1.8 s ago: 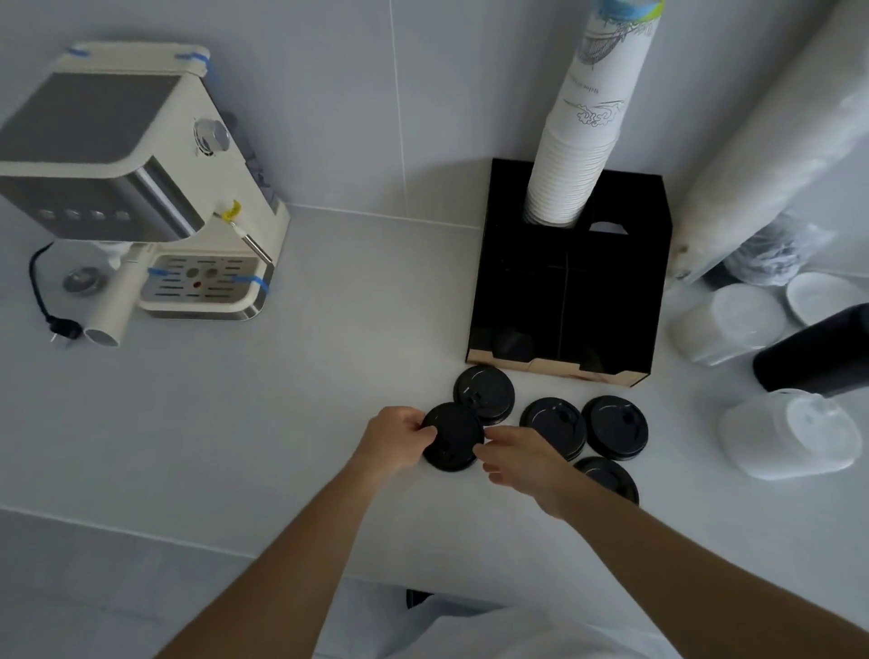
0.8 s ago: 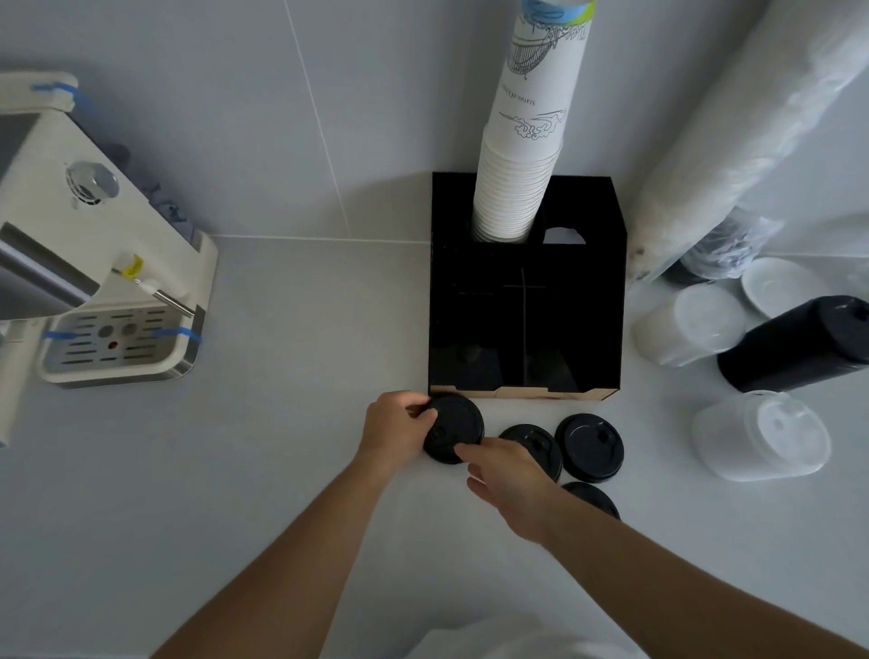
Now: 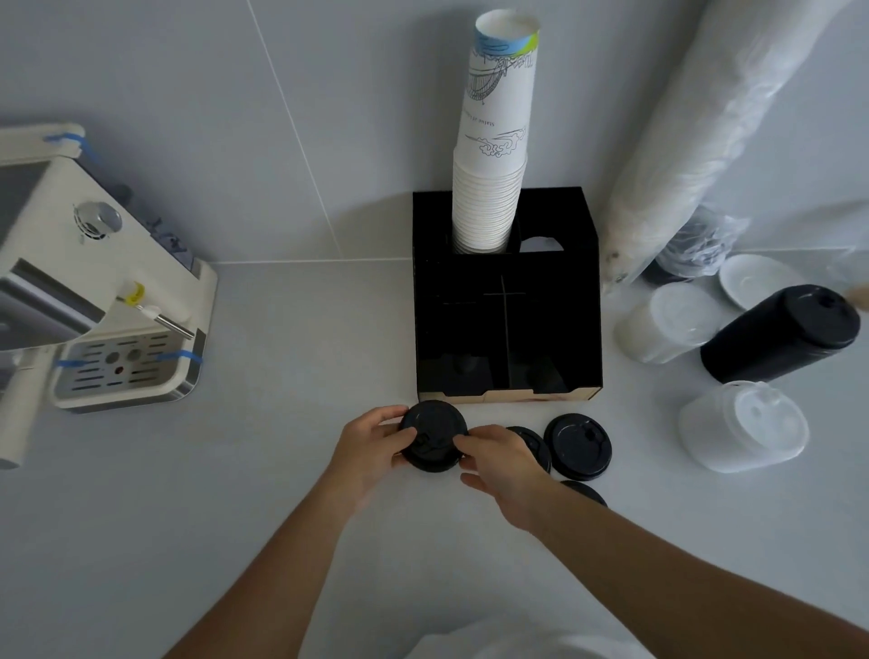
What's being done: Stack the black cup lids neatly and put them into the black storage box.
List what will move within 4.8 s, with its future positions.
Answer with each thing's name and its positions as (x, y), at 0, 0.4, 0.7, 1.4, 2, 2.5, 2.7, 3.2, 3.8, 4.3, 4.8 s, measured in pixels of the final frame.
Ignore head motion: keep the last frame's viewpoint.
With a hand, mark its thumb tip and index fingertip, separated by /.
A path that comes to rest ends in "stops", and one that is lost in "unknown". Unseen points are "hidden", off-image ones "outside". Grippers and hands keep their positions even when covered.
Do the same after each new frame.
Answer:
black cup lid: (433, 435) (474, 484) (551, 521) (608, 578) (590, 533) (582, 523) (581, 523) (588, 491) (587, 447) (601, 470) (536, 474)
left hand: (414, 433)/(413, 413) (457, 467)/(465, 440) (526, 516)/(519, 495) (580, 577)/(582, 551) (578, 507)/(569, 483) (570, 486)/(571, 468) (571, 487)/(567, 471) (575, 456)/(569, 438) (576, 419)/(577, 427) (584, 453)/(572, 439) (513, 456)/(505, 439)
right hand: (454, 439)/(461, 437) (491, 471)/(484, 449) (575, 525)/(569, 506) (639, 591)/(634, 573) (618, 559)/(620, 550) (601, 544)/(606, 538) (599, 544)/(603, 543) (615, 507)/(613, 504) (606, 461)/(603, 459) (631, 481)/(625, 471) (565, 476)/(561, 468)

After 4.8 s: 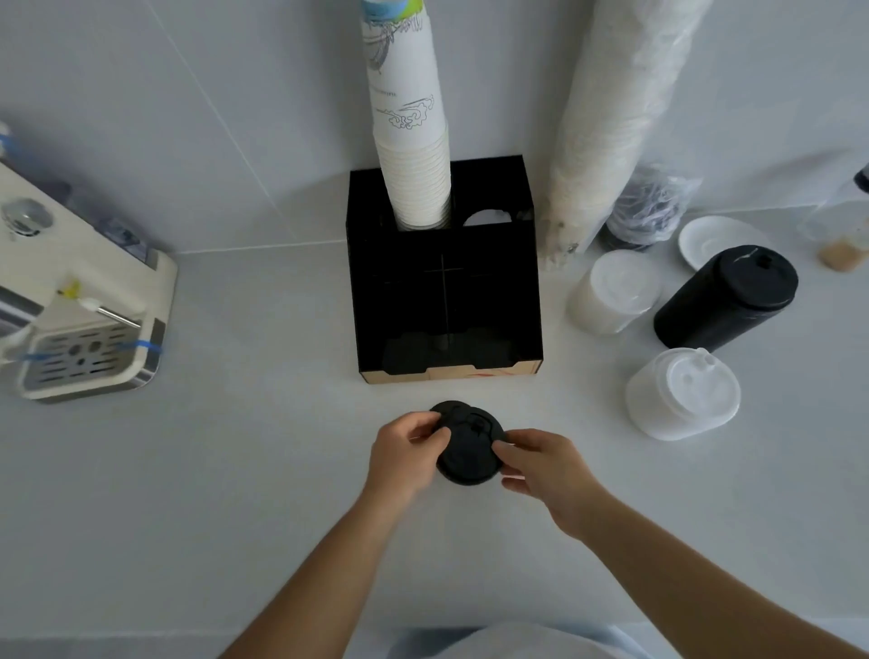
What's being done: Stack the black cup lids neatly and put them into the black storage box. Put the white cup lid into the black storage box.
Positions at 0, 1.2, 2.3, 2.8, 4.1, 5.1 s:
black cup lid: (470, 447) (450, 437) (401, 342) (393, 328) (402, 334) (402, 334)
left hand: (445, 430)/(441, 414) (433, 418)/(435, 415) (372, 356)/(369, 341) (349, 330)/(368, 339) (343, 310)/(371, 331) (492, 336)/(521, 336)
right hand: (496, 447)/(496, 441) (467, 438)/(473, 435) (417, 323)/(417, 309) (375, 273)/(397, 299) (407, 257)/(414, 289) (802, 330)/(747, 329)

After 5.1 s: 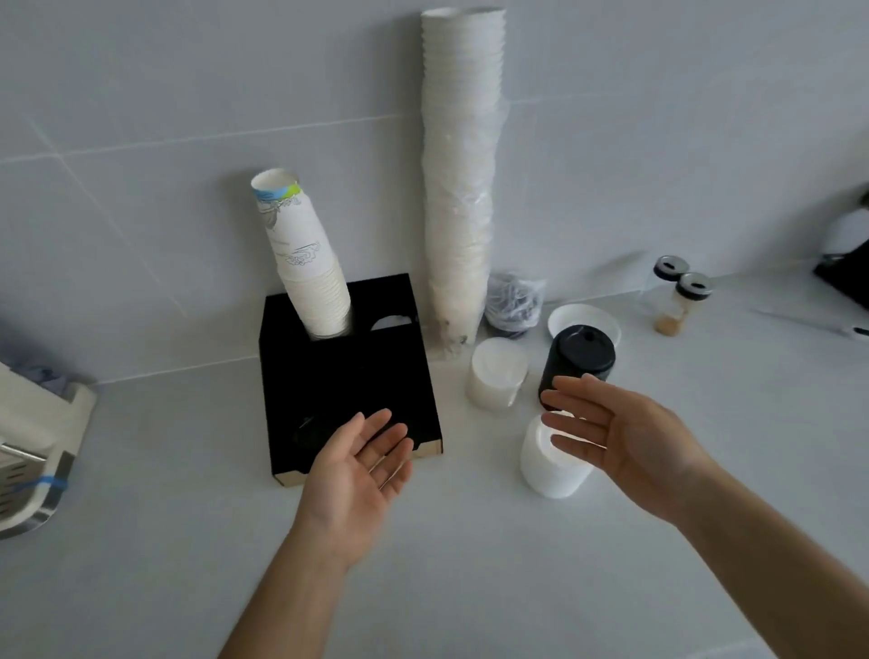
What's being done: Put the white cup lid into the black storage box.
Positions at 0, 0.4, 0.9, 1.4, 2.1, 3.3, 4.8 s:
stack of white lids with tabs: (555, 458) (555, 458) (564, 450) (561, 450) (517, 430) (378, 277) (385, 299)
left hand: (367, 418)/(395, 416) (489, 422)/(498, 425) (563, 438)/(526, 446) (553, 445)/(543, 451) (490, 421)/(483, 422) (369, 282)/(372, 290) (380, 302)/(379, 295)
right hand: (583, 384)/(554, 388) (648, 415)/(627, 418) (582, 440)/(588, 438) (587, 438)/(578, 449) (545, 415)/(530, 418) (389, 262)/(387, 268) (394, 284)/(397, 283)

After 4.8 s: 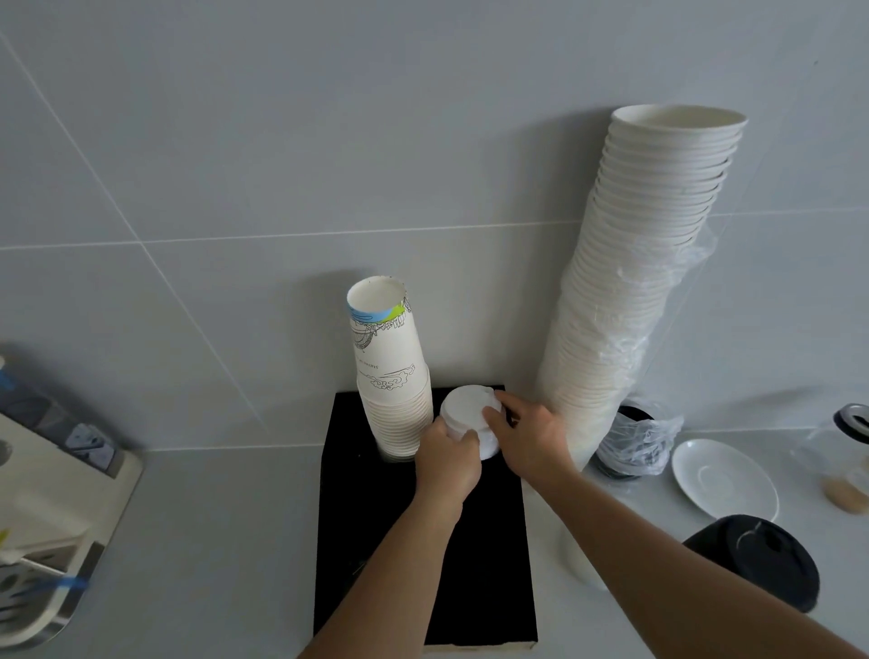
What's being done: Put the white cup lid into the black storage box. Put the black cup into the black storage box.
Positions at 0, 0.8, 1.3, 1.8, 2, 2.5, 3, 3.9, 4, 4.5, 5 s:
left hand: (470, 434)/(467, 417) (500, 459)/(477, 431) (465, 466)/(464, 425) (464, 477)/(460, 430) (457, 492)/(452, 447) (435, 574)/(455, 545) (568, 630)/(592, 613) (765, 606)/(718, 586) (774, 585)/(714, 569) (758, 559)/(758, 555) (764, 564)/(743, 564)
right hand: (488, 409)/(489, 402) (484, 428)/(489, 404) (485, 440)/(496, 412) (491, 446)/(495, 445) (518, 440)/(511, 454) (737, 537)/(683, 526) outside outside/(844, 561) (840, 565)/(812, 541) (779, 550)/(770, 533) (771, 548)/(746, 533)

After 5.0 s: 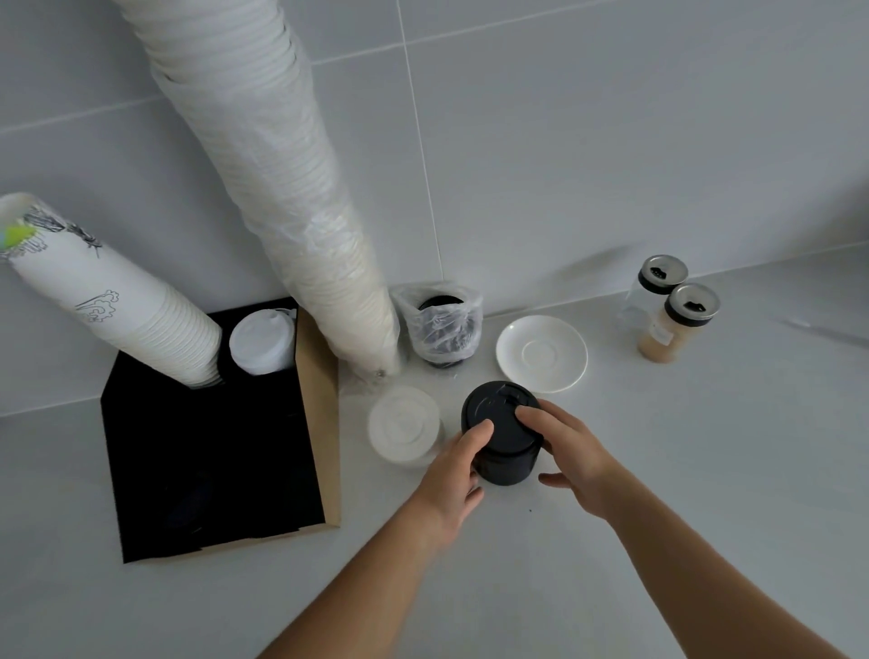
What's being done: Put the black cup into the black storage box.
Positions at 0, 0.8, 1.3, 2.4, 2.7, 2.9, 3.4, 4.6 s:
black cup with lid: (502, 432) (513, 441) (507, 488) (243, 548) (167, 530) (143, 517) (134, 482) (149, 477)
left hand: (497, 427)/(496, 429) (469, 415)/(496, 428) (445, 467)/(480, 483) (145, 610)/(225, 575) (73, 605)/(162, 574) (53, 591)/(142, 561) (61, 549)/(133, 530) (102, 483)/(156, 467)
right hand: (515, 411)/(510, 400) (533, 415)/(526, 412) (524, 459)/(516, 459) (209, 515)/(213, 516) (119, 500)/(129, 504) (86, 489)/(119, 477) (101, 450)/(101, 444) (113, 465)/(136, 448)

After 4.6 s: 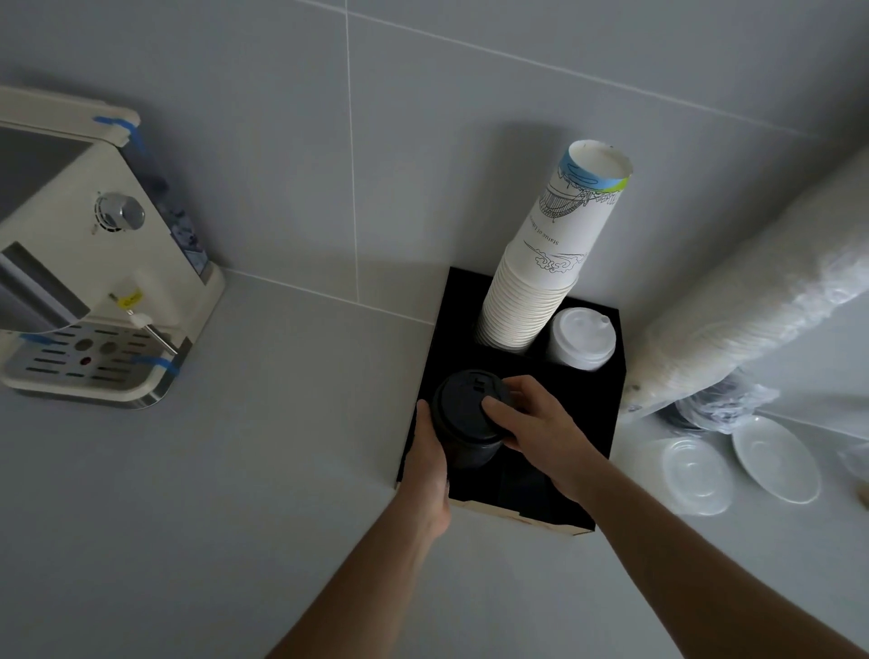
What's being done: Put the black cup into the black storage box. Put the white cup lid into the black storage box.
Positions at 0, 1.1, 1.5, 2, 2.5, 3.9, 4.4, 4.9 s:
stack of translucent white lids: (683, 477) (683, 477) (683, 477) (683, 477) (691, 477) (648, 492) (563, 463) (554, 467)
left hand: (432, 404)/(461, 407) (446, 438)/(435, 432) (500, 479)/(516, 486) (651, 480)/(654, 489) (706, 477)/(649, 461) (644, 521)/(612, 493) (568, 486)/(531, 463) (568, 472)/(526, 460)
right hand: (484, 399)/(487, 389) (572, 407)/(557, 393) (696, 443)/(659, 425) (830, 474)/(802, 466) (725, 473)/(718, 458) (680, 486)/(664, 468) (576, 440)/(556, 423) (566, 446)/(551, 423)

